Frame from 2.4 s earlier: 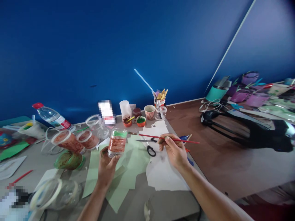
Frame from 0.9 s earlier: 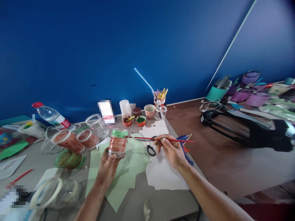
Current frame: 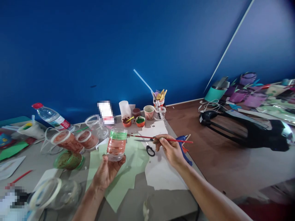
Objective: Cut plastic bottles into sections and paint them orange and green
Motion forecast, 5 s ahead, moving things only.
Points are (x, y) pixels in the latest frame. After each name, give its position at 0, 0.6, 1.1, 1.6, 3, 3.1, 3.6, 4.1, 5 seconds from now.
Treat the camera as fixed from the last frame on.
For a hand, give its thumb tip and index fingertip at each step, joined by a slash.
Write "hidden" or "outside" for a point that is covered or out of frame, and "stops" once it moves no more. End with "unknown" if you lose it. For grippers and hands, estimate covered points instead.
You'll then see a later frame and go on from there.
left hand: (106, 156)/(116, 151) (121, 151)/(113, 146) (124, 154)/(112, 148) (125, 155)/(112, 147) (122, 153)/(107, 146) (123, 154)/(109, 146) (122, 154)/(112, 146) (120, 155)/(115, 148) (117, 153)/(108, 147)

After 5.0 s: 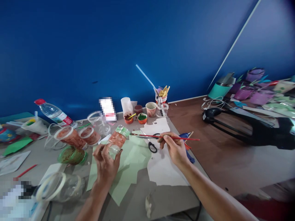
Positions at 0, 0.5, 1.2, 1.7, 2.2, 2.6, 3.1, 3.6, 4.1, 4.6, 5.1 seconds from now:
cut plastic bottle section painted orange and green: (118, 140) (122, 141) (120, 140) (119, 141) (119, 140) (123, 143) (122, 142) (124, 143) (122, 142) (123, 142) (124, 143)
left hand: (120, 149)/(111, 143) (122, 149)/(118, 145) (121, 149)/(116, 145) (122, 149)/(113, 144) (121, 149)/(111, 143) (122, 151)/(121, 147) (117, 152)/(122, 148) (119, 152)/(125, 150) (117, 152)/(122, 150) (118, 152)/(122, 149) (119, 153)/(124, 151)

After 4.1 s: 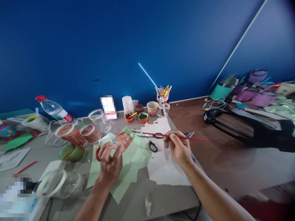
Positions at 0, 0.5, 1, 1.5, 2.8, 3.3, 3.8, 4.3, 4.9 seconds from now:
cut plastic bottle section painted orange and green: (123, 141) (123, 140) (125, 141) (127, 142) (121, 138) (121, 137) (121, 137) (120, 138) (117, 139)
left hand: (117, 150)/(122, 148) (118, 150)/(123, 148) (119, 151)/(125, 150) (122, 152)/(129, 152) (121, 146)/(112, 139) (117, 144)/(114, 138) (110, 142)/(119, 143) (109, 140)/(122, 142) (109, 142)/(122, 141)

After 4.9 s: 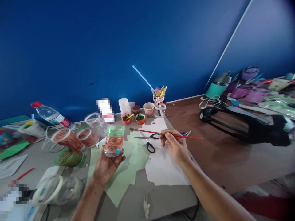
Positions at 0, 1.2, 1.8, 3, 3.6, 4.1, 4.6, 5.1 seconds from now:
cut plastic bottle section painted orange and green: (114, 141) (113, 137) (119, 138) (134, 145) (125, 141) (126, 141) (126, 141) (127, 143)
long red paintbrush: (166, 134) (157, 141) (156, 147) (150, 149) (162, 141) (162, 140) (165, 141) (158, 144)
left hand: (107, 145)/(119, 144) (107, 144)/(118, 145) (112, 145)/(125, 146) (128, 152)/(139, 154) (119, 148)/(131, 151) (119, 149)/(132, 152) (118, 149)/(131, 151) (124, 152)/(132, 151)
right hand: (166, 134)/(163, 134) (161, 140)/(156, 141) (152, 148)/(146, 148) (150, 151)/(145, 153) (161, 144)/(154, 142) (155, 141)/(157, 146) (160, 143)/(157, 144) (148, 155)/(146, 143)

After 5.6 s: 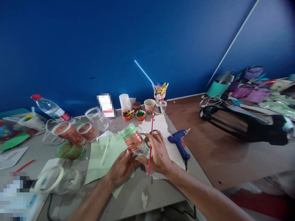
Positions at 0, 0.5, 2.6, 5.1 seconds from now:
cut plastic bottle section painted orange and green: (133, 139) (135, 141) (136, 146) (115, 136)
long red paintbrush: (151, 142) (153, 141) (153, 138) (158, 141)
left hand: (132, 150)/(138, 148) (134, 152)/(142, 152) (100, 150)/(119, 143) (92, 144)/(112, 134)
right hand: (140, 155)/(144, 135) (144, 154)/(146, 139) (151, 153)/(144, 139) (157, 140)/(151, 141)

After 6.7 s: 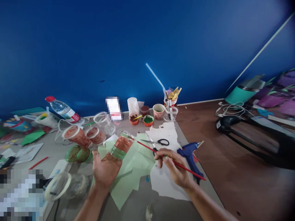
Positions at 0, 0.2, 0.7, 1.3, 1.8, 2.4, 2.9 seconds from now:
left hand: (95, 149)/(117, 140) (92, 150)/(112, 138) (95, 149)/(117, 139) (94, 150)/(115, 138) (94, 149)/(115, 138) (95, 149)/(111, 141) (94, 149)/(106, 141)

